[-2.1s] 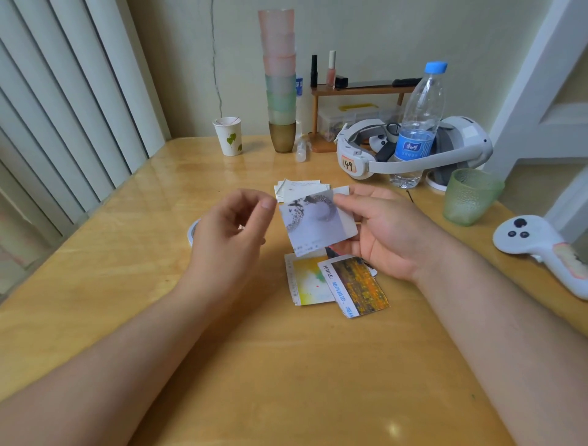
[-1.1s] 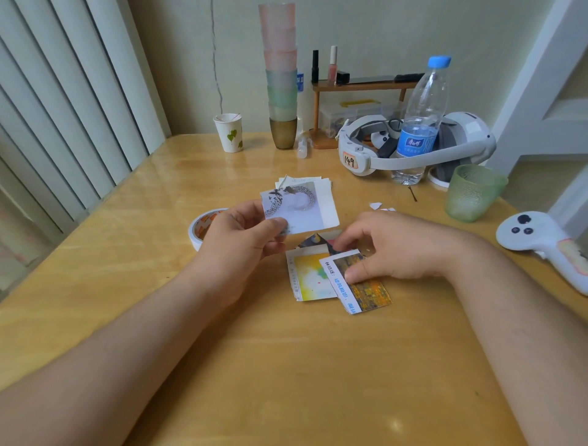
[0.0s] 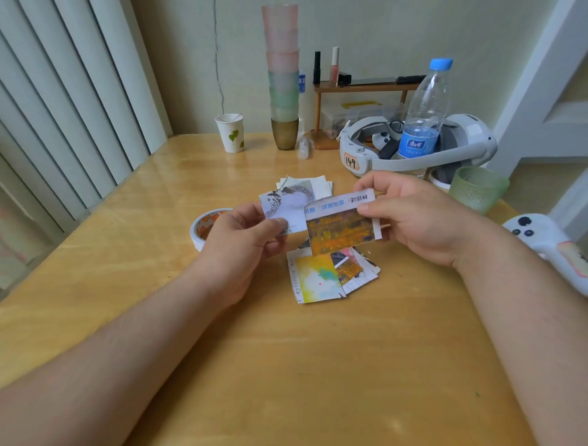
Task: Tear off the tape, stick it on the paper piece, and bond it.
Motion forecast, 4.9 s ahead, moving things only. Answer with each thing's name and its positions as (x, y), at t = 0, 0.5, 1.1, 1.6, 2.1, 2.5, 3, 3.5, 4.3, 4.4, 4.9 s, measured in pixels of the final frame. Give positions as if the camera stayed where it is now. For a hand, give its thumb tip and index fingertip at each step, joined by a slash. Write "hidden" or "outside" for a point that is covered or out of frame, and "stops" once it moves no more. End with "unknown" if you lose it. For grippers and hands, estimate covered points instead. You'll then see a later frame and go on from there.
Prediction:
white paper piece with grey drawing: (291, 207) (302, 196) (313, 191) hidden hidden hidden hidden hidden hidden hidden hidden
orange picture paper piece with blue text: (343, 223) (313, 226) (318, 218) (322, 216) (321, 217) (320, 217) (318, 215) (316, 214) (319, 216) (317, 216) (309, 222)
left hand: (282, 224)/(289, 215) (295, 228)/(304, 212) (296, 224)/(303, 214) (294, 222)/(310, 215) (279, 220)/(306, 220) (290, 218)/(309, 216) (289, 214)/(310, 231) (287, 212)/(305, 231) (299, 218)/(312, 217) (303, 223)/(310, 207) (299, 224)/(312, 210)
right hand: (356, 209)/(352, 202) (333, 219)/(338, 204) (336, 205)/(345, 209) (336, 203)/(350, 206) (335, 205)/(347, 207) (336, 203)/(349, 205) (333, 200)/(347, 201) (333, 203)/(355, 197) (319, 213)/(311, 206) (318, 215)/(310, 207) (311, 223)/(301, 209)

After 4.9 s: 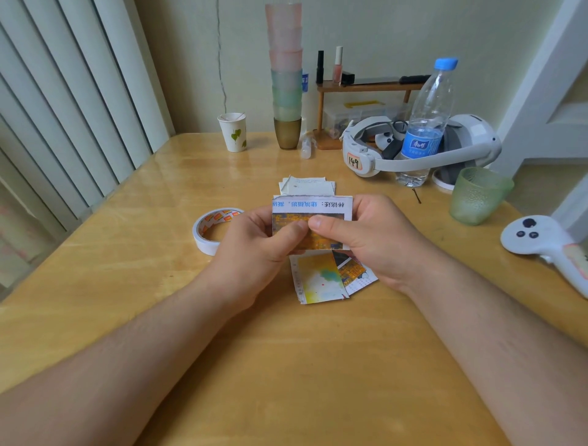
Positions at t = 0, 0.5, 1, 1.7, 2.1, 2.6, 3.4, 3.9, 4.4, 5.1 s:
orange picture paper piece with blue text: (312, 223) (316, 222) (313, 227) (311, 226) (311, 221) (317, 241) (312, 234) (311, 233) (307, 219) (304, 213)
left hand: (303, 224)/(315, 211) (310, 228)/(310, 207) (311, 226)/(317, 214) (309, 224)/(315, 214) (305, 222)/(316, 216) (316, 233)/(322, 236) (307, 234)/(313, 235) (307, 236)/(296, 192) (302, 217)/(314, 211) (300, 210)/(302, 219)
right hand: (314, 223)/(305, 210) (320, 223)/(311, 209) (317, 228)/(307, 215) (316, 227)/(312, 226) (314, 227)/(313, 229) (315, 231)/(311, 226) (315, 233)/(308, 224) (317, 232)/(315, 235) (313, 219)/(304, 209) (321, 213)/(321, 226)

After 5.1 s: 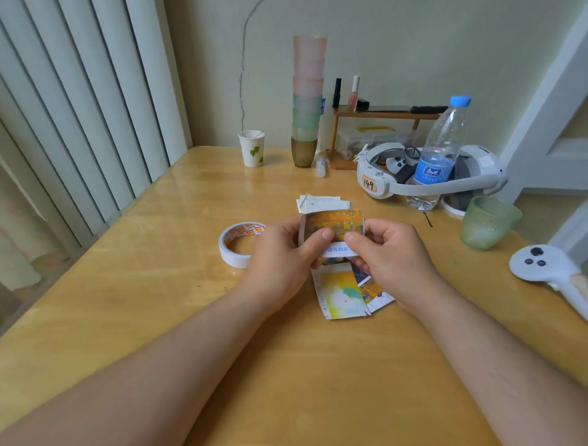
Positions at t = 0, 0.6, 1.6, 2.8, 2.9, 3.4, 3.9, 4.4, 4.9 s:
orange picture paper piece with blue text: (332, 233) (334, 217) (328, 207) (330, 212) stops
white double-sided tape roll: (245, 245) (245, 245) (245, 245) (245, 245) (253, 241) (296, 222) (320, 224) (321, 220) (316, 222)
left hand: (328, 230)/(330, 239) (309, 228)/(324, 233) (303, 213)/(305, 216) (302, 240)/(303, 236) (289, 256)/(285, 239) (293, 239)/(292, 224) (308, 240)/(315, 222) (330, 247)/(325, 224) (327, 237)/(324, 220)
right hand: (346, 233)/(345, 246) (355, 225)/(352, 230) (344, 215)/(339, 211) (353, 233)/(343, 226) (353, 237)/(343, 234) (344, 227)/(336, 215) (340, 227)/(337, 208) (331, 236)/(334, 227) (331, 234)/(336, 212)

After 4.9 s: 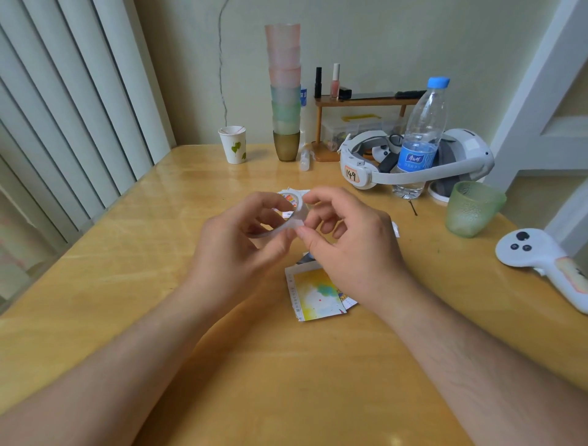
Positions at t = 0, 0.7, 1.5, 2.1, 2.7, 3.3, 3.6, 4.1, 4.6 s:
white double-sided tape roll: (282, 217) (276, 220) (285, 223) (287, 224) (281, 221) (249, 254) (236, 256) (200, 263) (200, 263)
small white piece of tape: hidden hidden hidden hidden (295, 218) (307, 216) (302, 214) (297, 206) (279, 200)
left hand: (295, 232)/(290, 214) (290, 224)/(291, 220) (300, 223)/(299, 231) (294, 217)/(292, 227) (275, 207)/(278, 217) (261, 259)/(267, 245) (284, 229)/(291, 213) (291, 213)/(297, 208) (280, 205)/(286, 213)
right hand: (300, 228)/(303, 205) (303, 220)/(301, 219) (305, 215)/(299, 226) (308, 217)/(303, 226) (307, 221)/(303, 228) (308, 219)/(307, 221) (309, 219)/(300, 215) (304, 220)/(294, 208) (332, 211)/(322, 185)

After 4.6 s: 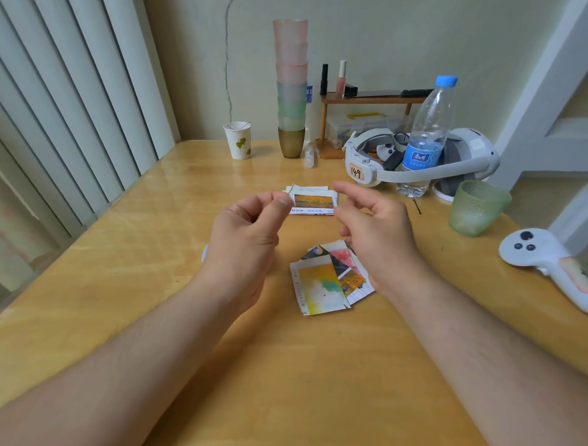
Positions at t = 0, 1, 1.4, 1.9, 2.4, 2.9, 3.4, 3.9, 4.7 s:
small white piece of tape: (287, 195) (308, 218) (314, 218) (317, 216) (323, 208) (324, 206) (320, 211) (326, 204) (322, 206)
left hand: (287, 200)/(293, 208) (276, 193)/(318, 217) (275, 192)/(325, 223) (279, 194)/(329, 212) (305, 261)/(324, 203) (309, 259)/(328, 199) (308, 256)/(325, 198) (312, 261)/(329, 197) (305, 252)/(327, 203)
right hand: (338, 208)/(329, 181) (315, 211)/(312, 213) (314, 214)/(318, 199) (324, 217)/(324, 219) (325, 213)/(321, 216) (329, 213)/(326, 219) (327, 210)/(323, 215) stops

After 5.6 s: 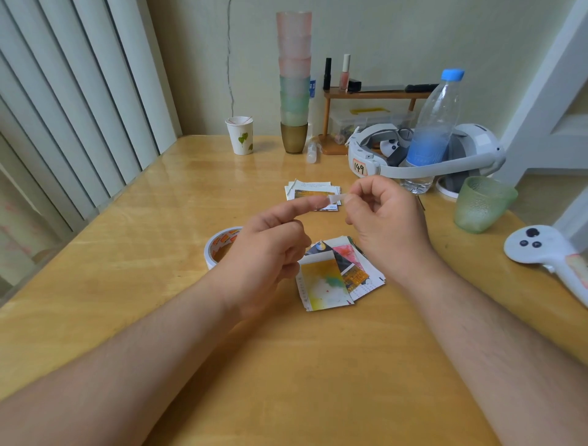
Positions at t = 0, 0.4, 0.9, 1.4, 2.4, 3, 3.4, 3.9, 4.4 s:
small white piece of tape: (335, 199) (368, 184) (393, 218) (401, 214) (398, 218) hidden hidden hidden hidden
yellow and green picture paper piece: (324, 281) (324, 281) (324, 281) (324, 281) (324, 279) (323, 219) (324, 222) (336, 229) (341, 231)
left hand: (302, 245)/(336, 207) (305, 247)/(338, 211) (312, 251)/(332, 219) (318, 254)/(337, 223) (311, 248)/(328, 218) (292, 223)/(299, 168) (284, 213)/(280, 164) (316, 238)/(325, 211) (318, 241)/(328, 219)
right hand: (348, 195)/(345, 202) (379, 183)/(375, 189) (399, 215)/(397, 214) (404, 213)/(411, 214) (315, 280)/(317, 251) (332, 221)/(335, 210) (337, 213)/(343, 216) (336, 215)/(330, 210) (341, 217)/(328, 216)

